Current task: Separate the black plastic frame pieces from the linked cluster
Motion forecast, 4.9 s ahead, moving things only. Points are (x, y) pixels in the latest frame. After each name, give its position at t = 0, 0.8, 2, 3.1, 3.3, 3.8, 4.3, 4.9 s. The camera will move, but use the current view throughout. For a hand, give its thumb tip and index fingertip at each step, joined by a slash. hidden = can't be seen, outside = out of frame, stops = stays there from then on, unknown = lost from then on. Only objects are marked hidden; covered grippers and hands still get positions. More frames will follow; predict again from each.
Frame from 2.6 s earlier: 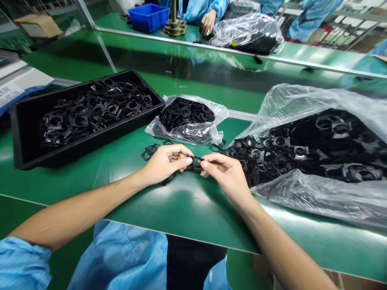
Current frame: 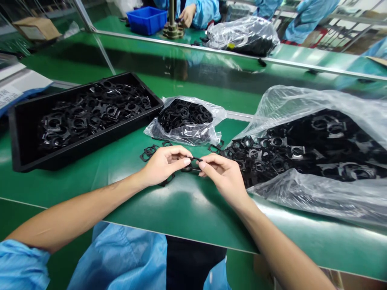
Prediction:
black plastic frame piece: (195, 164) (195, 164) (195, 166) (194, 162) (194, 162) (191, 163) (176, 151) (171, 142)
left hand: (194, 160)/(192, 160) (193, 158)/(194, 161) (193, 157)/(193, 163) (190, 160)/(193, 157) (190, 159)/(192, 154) (184, 160)/(187, 162) (188, 150)/(180, 150) (189, 144)/(173, 138)
right hand: (196, 160)/(198, 165) (197, 159)/(199, 160) (198, 159)/(202, 162) (198, 160)/(197, 159) (198, 159)/(197, 158) (195, 167)/(198, 155) (200, 161)/(196, 155) (194, 173)/(191, 172)

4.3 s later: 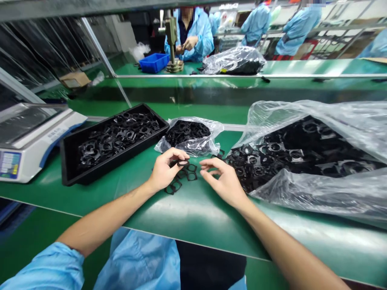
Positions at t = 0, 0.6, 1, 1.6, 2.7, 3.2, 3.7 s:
black plastic frame piece: (181, 162) (176, 155) (117, 108) hidden hidden hidden hidden
left hand: (190, 161)/(184, 161) (189, 155)/(177, 152) (119, 112)/(126, 109) (190, 178)/(189, 179) unknown
right hand: (202, 170)/(198, 165) (199, 182)/(195, 182) (203, 175)/(199, 170) (213, 171)/(214, 170) (201, 177)/(200, 176) (195, 178)/(192, 179) (201, 168)/(195, 177)

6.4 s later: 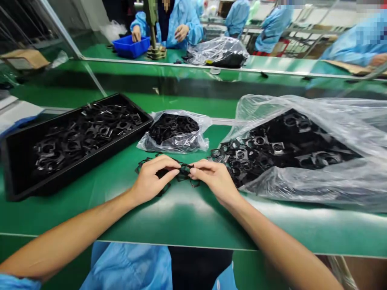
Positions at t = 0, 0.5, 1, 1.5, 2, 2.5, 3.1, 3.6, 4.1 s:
right hand: (188, 169)/(190, 169) (185, 170)/(181, 168) (183, 171)/(184, 168) (183, 172)/(184, 170) (183, 172)/(185, 171) (183, 174)/(183, 175) (184, 172)/(182, 174) (185, 171)/(181, 172) (182, 171)/(187, 177)

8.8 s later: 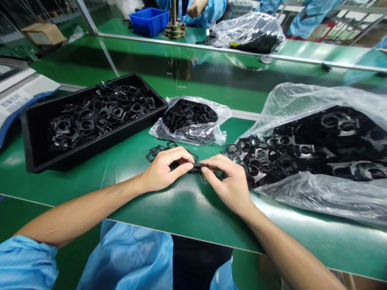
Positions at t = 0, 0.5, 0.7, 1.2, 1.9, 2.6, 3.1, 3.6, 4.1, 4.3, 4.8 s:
left hand: (193, 164)/(192, 165) (193, 164)/(192, 166) (193, 164)/(192, 166) (193, 164)/(192, 166) (194, 167)/(194, 165) (194, 169)/(193, 168) (193, 162)/(191, 163) (195, 162)/(193, 164) (195, 164)/(194, 165) (197, 168)/(194, 170) (198, 172)/(194, 179)
right hand: (205, 165)/(197, 165) (204, 165)/(196, 165) (204, 165)/(197, 165) (204, 166)/(197, 166) (204, 165)/(197, 165) (207, 163)/(198, 162) (201, 166)/(198, 162) (200, 164)/(202, 162) (198, 166)/(197, 168) (198, 167)/(201, 174) (199, 174)/(201, 176)

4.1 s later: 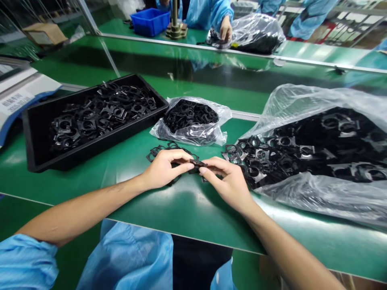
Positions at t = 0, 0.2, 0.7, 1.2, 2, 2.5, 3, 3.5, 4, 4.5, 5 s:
black plastic frame piece: (198, 164) (199, 166) (199, 171) (200, 167) (200, 167) (200, 166) (200, 172) stops
left hand: (196, 165)/(195, 166) (198, 168)/(195, 171) (199, 173)/(194, 179) (198, 168)/(193, 166) (199, 168)/(190, 170) (198, 167)/(196, 166) (197, 172)/(195, 174) (196, 169)/(195, 172) stops
right hand: (199, 166)/(198, 168) (199, 168)/(202, 175) (200, 174)/(202, 176) (200, 166)/(207, 176) (200, 169)/(201, 171) (200, 167)/(200, 173) (201, 172)/(202, 179) (198, 172)/(201, 178) (197, 169)/(201, 178) stops

